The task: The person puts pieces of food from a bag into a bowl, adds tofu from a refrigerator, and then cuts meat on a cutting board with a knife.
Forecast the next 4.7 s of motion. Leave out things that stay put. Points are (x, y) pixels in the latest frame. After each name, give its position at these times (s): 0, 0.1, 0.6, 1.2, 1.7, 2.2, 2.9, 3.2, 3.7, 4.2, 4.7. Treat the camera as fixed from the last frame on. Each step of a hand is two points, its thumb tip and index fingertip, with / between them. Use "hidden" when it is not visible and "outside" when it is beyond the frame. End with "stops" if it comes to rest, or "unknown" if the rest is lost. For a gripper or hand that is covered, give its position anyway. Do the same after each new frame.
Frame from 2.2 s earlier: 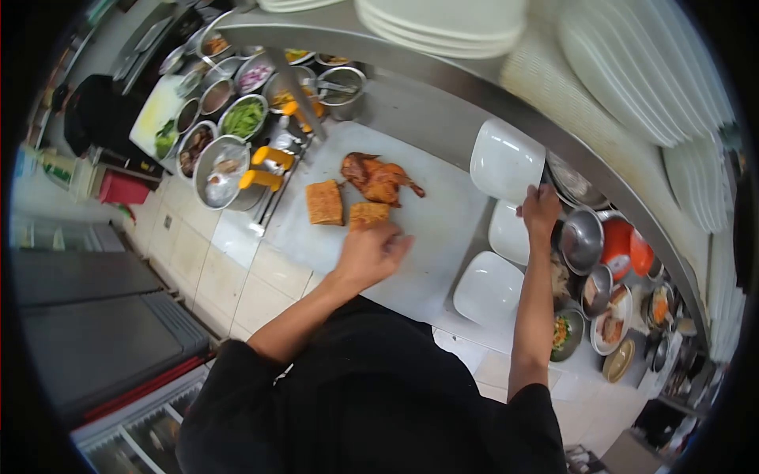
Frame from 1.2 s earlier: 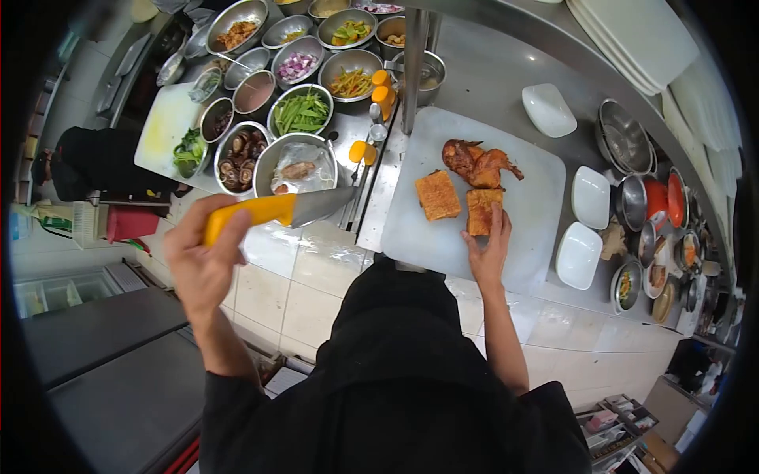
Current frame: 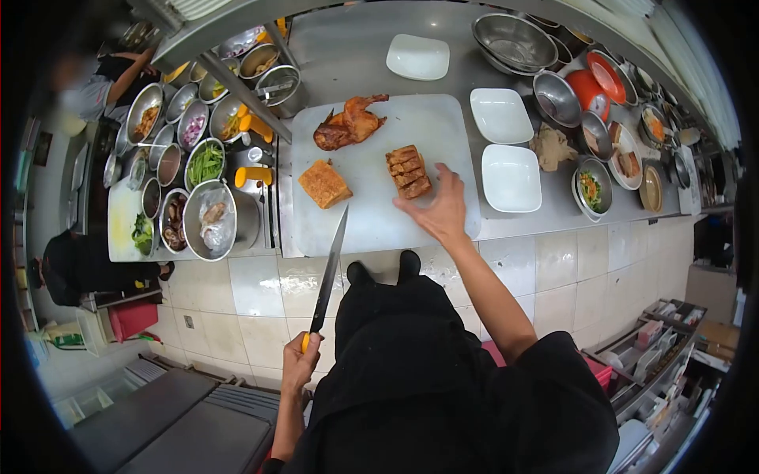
long knife with yellow handle: (328, 280) (337, 263) (390, 225) (392, 224) (412, 190) (388, 205) (384, 218) (398, 188) (371, 205) (371, 214) (336, 204)
scored roast pork belly: (408, 172) (409, 172) (393, 192) (397, 190) (398, 189) (398, 191) (395, 189) (393, 189) (390, 186) (388, 186) (364, 176)
left hand: (320, 333)/(321, 344) (320, 313)/(323, 326) (362, 267)/(354, 292) (364, 259)/(352, 293) (384, 217)/(371, 251) (355, 247)/(345, 283) (360, 255)/(349, 289) (375, 218)/(364, 250) (347, 244)/(338, 285) (355, 248)/(345, 283) (322, 228)/(328, 270)
right hand: (407, 188)/(438, 166) (400, 189)/(428, 164) (401, 216)/(419, 187) (410, 212)/(423, 183) (408, 212)/(424, 181) (398, 207)/(414, 177) (401, 205)/(411, 176) (397, 205)/(410, 172) (390, 200)/(401, 171) (391, 200)/(401, 171) (367, 188)/(377, 157)

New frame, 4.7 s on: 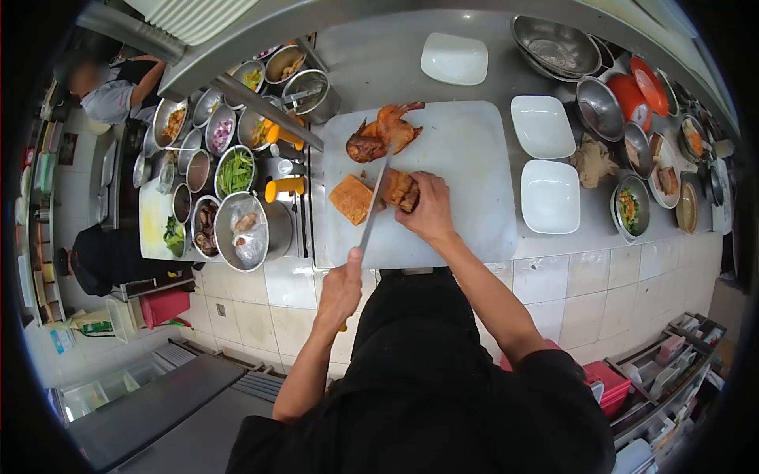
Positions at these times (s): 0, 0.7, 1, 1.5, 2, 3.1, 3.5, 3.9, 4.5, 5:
long knife with yellow handle: (369, 225) (399, 241) (422, 243) (424, 244) (437, 221) (440, 229) (438, 232) (420, 231) (424, 226) (412, 234)
scored roast pork belly: (398, 191) (428, 215) (442, 215) stops
left hand: (355, 247)/(360, 286) (372, 287)/(374, 316) (397, 279)/(389, 308) (401, 280)/(390, 307) (417, 251)/(404, 280) (416, 263)/(402, 292) (415, 261)/(403, 288) (395, 267)/(387, 296) (400, 258)/(389, 290) (388, 269)/(381, 299)
right hand: (402, 203)/(412, 172) (435, 226)/(438, 195) (445, 230)/(457, 204) (445, 228)/(456, 204) (446, 227)/(455, 206) (450, 231)/(460, 211) (447, 232)/(457, 211) (436, 221)/(448, 196) (438, 219)/(446, 201) (432, 218)/(444, 190)

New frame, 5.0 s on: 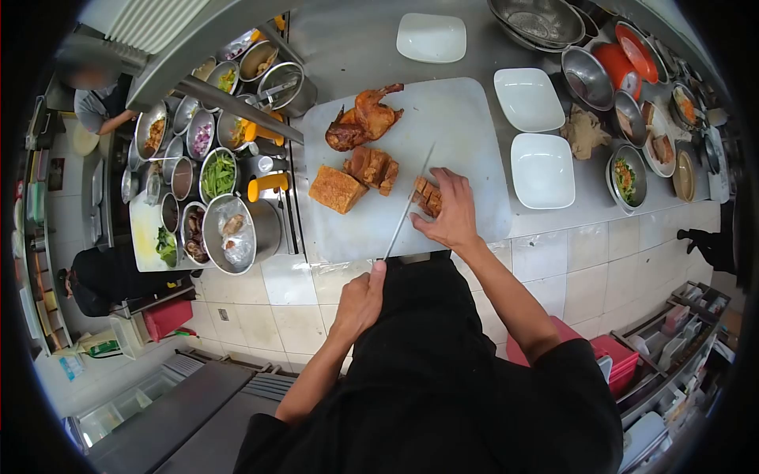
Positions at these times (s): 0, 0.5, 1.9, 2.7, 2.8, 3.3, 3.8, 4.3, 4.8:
long knife with yellow handle: (401, 220) (344, 248) (396, 223) (390, 249) (395, 240) (378, 231) (376, 238) (384, 219) (353, 242)
scored roast pork belly: (428, 197) (455, 142) (404, 209) (403, 208) (404, 208) (401, 206) (398, 207) (398, 208) (396, 193)
left hand: (378, 259)/(376, 290) (329, 296)/(340, 327) (379, 262)/(373, 289) (371, 282)/(361, 312) (379, 272)/(369, 299) (357, 268)/(354, 303) (354, 276)/(353, 309) (368, 251)/(366, 284) (334, 281)/(341, 316)
right hand: (420, 202)/(430, 172) (448, 139)/(451, 113) (409, 223)/(414, 197) (417, 224)/(421, 202) (417, 223)/(422, 201) (402, 219)/(409, 185) (397, 217)/(402, 189) (398, 217)/(401, 192) (388, 213)/(390, 204)

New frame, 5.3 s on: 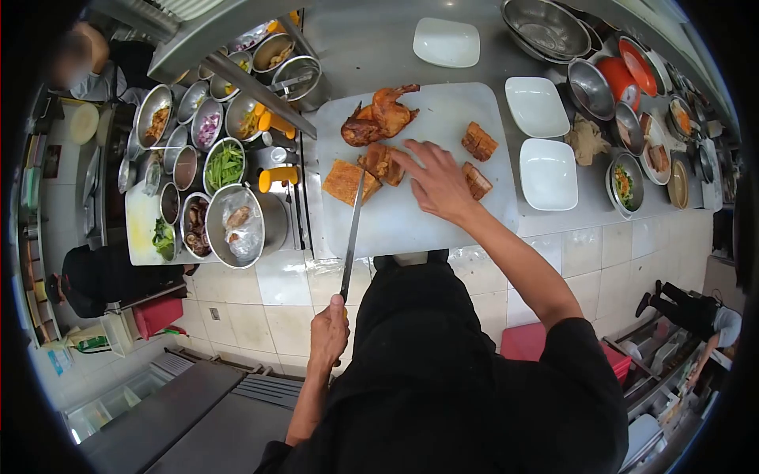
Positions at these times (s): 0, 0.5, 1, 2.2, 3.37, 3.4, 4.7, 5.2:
long knife with yellow handle: (351, 249) (355, 253) (385, 250) (400, 236) (375, 253) (376, 253) (347, 267) (349, 269)
scored roast pork belly: (382, 165) (411, 192) (406, 213) (406, 210) (402, 210) (402, 210) (441, 207) (387, 178)
left hand: (335, 292)/(344, 325) (336, 286)/(343, 323) (359, 289)/(359, 319) (379, 272)/(369, 301) (357, 286)/(351, 317) (355, 288)/(349, 320) (330, 302)/(336, 336) (327, 310)/(333, 339)
right hand: (418, 177)/(404, 150) (421, 200)/(414, 175) (413, 229)/(419, 199) (416, 226)/(426, 200) (401, 219)/(407, 192) (401, 219)/(407, 193) (426, 214)/(424, 199) (407, 185)/(391, 159)

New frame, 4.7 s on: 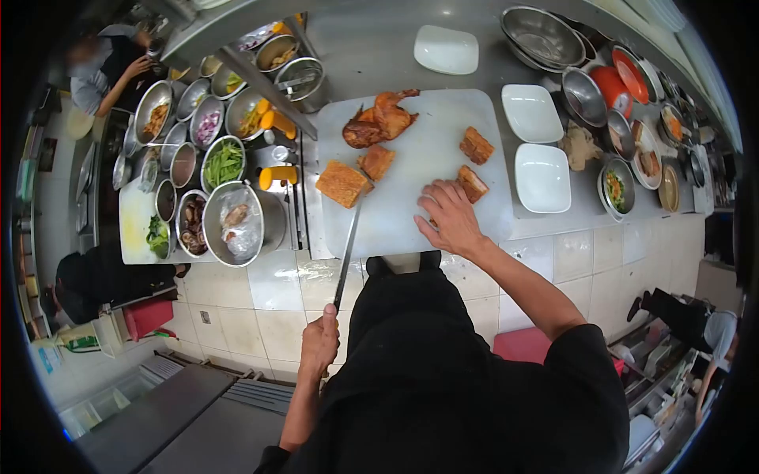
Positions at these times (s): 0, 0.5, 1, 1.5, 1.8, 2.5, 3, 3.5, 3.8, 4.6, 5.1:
long knife with yellow handle: (345, 267) (348, 269) (360, 257) (367, 258) (364, 255) (357, 248) (362, 243) (370, 242) (371, 260) (371, 246) (283, 297)
scored roast pork belly: (440, 207) (385, 179) (386, 224) (389, 223) (390, 222) (387, 219) (387, 217) (390, 217) (390, 218) (389, 219) (376, 222)
left hand: (328, 301)/(334, 336) (325, 310)/(330, 340) (337, 294)/(337, 323) (345, 290)/(336, 319) unknown
right hand: (425, 214)/(423, 200) (406, 187)/(391, 160) (385, 238)/(395, 204) (391, 236)/(401, 210) (392, 236)/(401, 212) (385, 229)/(395, 202) (384, 225)/(391, 203) (391, 244)/(407, 213) (395, 240)/(409, 216) (390, 244)/(402, 216) (367, 228)/(376, 197)

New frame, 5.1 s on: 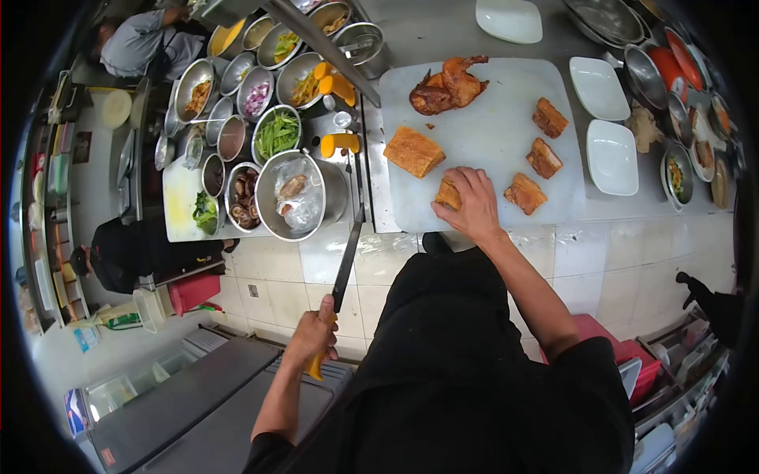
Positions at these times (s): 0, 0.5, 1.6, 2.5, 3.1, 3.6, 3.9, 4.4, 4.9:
long knife with yellow handle: (344, 273) (349, 163) (349, 163) (349, 163) (349, 163) (349, 163) (349, 163) (349, 163) (293, 218)
scored roast pork belly: (449, 194) (458, 195) (542, 169) (545, 127) (573, 107) (600, 87) stops
golden roast pork belly block: (414, 152) (414, 152) (414, 152) (414, 152) (414, 152) (414, 152) (414, 152) (414, 152) (470, 162)
left hand: (329, 291)/(334, 326) (444, 198)/(438, 189) (536, 167)/(530, 154) (533, 128)/(532, 113) (561, 114)/(555, 98) (610, 99)/(587, 66) (598, 101)/(580, 65) (343, 174)/(323, 169) (289, 219)/(280, 214)
right hand: (437, 201)/(449, 167) (467, 202)/(482, 199) (557, 180)/(565, 173) (554, 140)/(566, 133) (586, 122)/(596, 113) (606, 104)/(605, 73) (618, 104)/(623, 68) (429, 179)/(430, 120) (492, 140)/(466, 166)

